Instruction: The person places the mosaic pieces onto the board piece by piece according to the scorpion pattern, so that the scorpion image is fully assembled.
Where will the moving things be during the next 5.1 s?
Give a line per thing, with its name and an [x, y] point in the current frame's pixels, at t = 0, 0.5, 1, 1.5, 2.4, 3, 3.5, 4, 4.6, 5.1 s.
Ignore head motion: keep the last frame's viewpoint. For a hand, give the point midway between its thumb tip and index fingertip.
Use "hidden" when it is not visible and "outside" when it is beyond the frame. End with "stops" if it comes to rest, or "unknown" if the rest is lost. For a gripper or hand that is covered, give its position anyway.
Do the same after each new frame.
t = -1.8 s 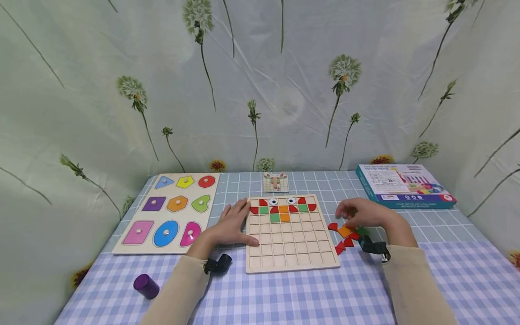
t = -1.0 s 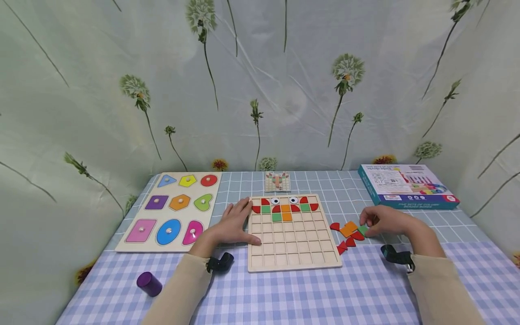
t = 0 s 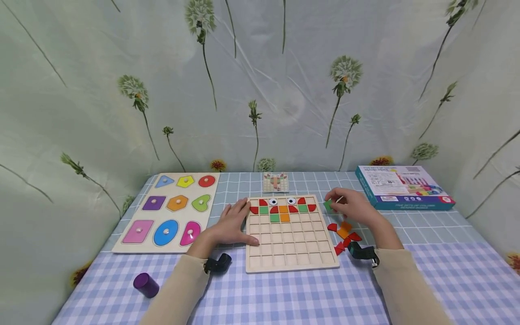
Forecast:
green square tile: [328, 206] [307, 206] [302, 210] [299, 214] [296, 218] stops
right hand: [327, 205] [308, 207] [302, 212] [299, 215] [295, 218] [315, 217] [326, 224] [334, 230] [345, 229] [343, 228]

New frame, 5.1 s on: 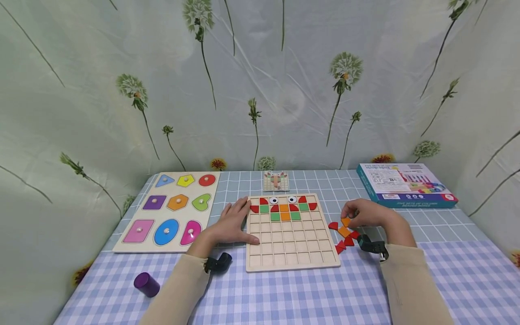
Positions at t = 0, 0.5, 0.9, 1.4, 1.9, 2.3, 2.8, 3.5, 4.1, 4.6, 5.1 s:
orange square tile: [346, 221] [340, 215] [328, 205] [309, 209] [296, 216] [291, 221] [290, 223] stops
right hand: [344, 226] [337, 219] [324, 207] [304, 211] [293, 219] [287, 224] [287, 225] [285, 228] [285, 227] [286, 228] [301, 220]

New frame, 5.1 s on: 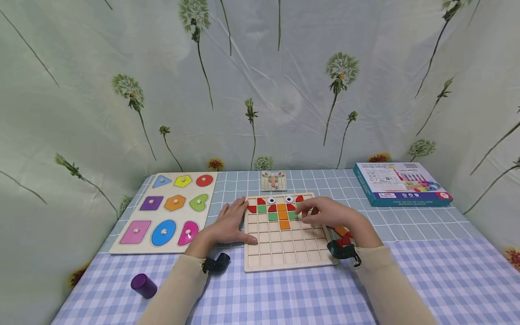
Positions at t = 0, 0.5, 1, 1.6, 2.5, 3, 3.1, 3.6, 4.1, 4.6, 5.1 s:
red quarter-circle tile: [330, 225] [330, 225] [330, 225] [329, 221] [316, 215] [302, 216] [300, 218] [296, 222] stops
right hand: [298, 220] [314, 218] [325, 225] [327, 227] [310, 213] [300, 217] [299, 218] [294, 223] [293, 224] [294, 222] [307, 217]

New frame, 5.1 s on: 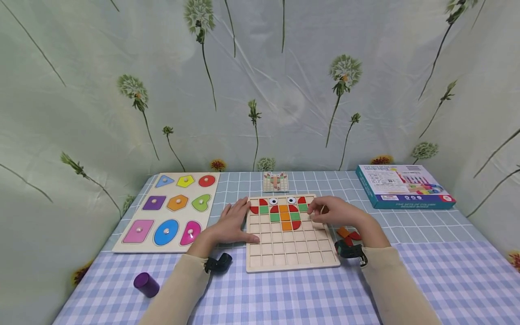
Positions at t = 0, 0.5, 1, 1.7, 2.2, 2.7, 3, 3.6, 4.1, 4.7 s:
red quarter-circle tile: [355, 237] [355, 237] [355, 237] [350, 227] [341, 215] [323, 205] [312, 205] [290, 214] [280, 222] [277, 224]
right hand: [309, 218] [330, 223] [351, 233] [349, 230] [339, 216] [319, 205] [309, 205] [287, 215] [275, 219] [273, 223]

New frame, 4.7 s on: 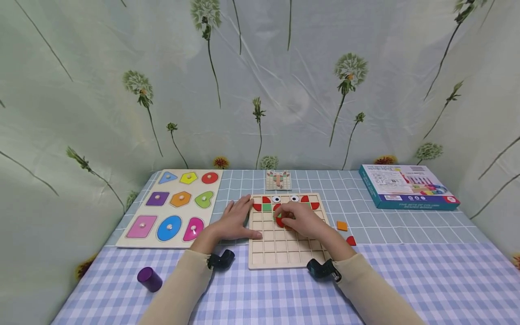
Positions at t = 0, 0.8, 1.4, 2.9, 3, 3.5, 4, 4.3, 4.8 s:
orange square tile: [342, 226] [342, 226] [342, 226] [342, 225] [342, 225] [340, 223] [330, 214] [318, 214] [308, 217]
right hand: [276, 220] [275, 225] [279, 219] [335, 223] [338, 226] [340, 228] [327, 217] [316, 217] [306, 221]

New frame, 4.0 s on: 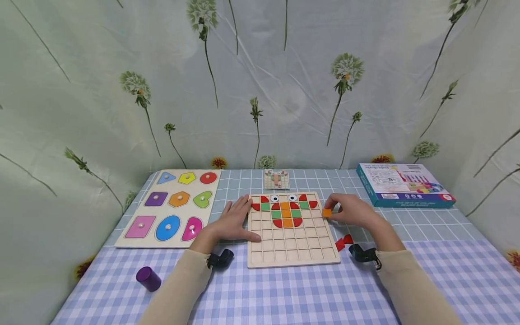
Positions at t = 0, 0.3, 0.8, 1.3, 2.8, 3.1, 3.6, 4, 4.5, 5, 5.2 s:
orange square tile: [327, 213] [315, 213] [305, 216] [298, 226] [289, 233] stops
red quarter-circle tile: [348, 239] [348, 239] [348, 239] [348, 239] [348, 239] [348, 239] [348, 239] [348, 239] [346, 235] [338, 224] [337, 223]
right hand: [324, 216] [314, 216] [303, 220] [296, 228] [292, 232] [307, 232] [328, 232] [339, 235] [340, 235] [336, 229] [336, 227]

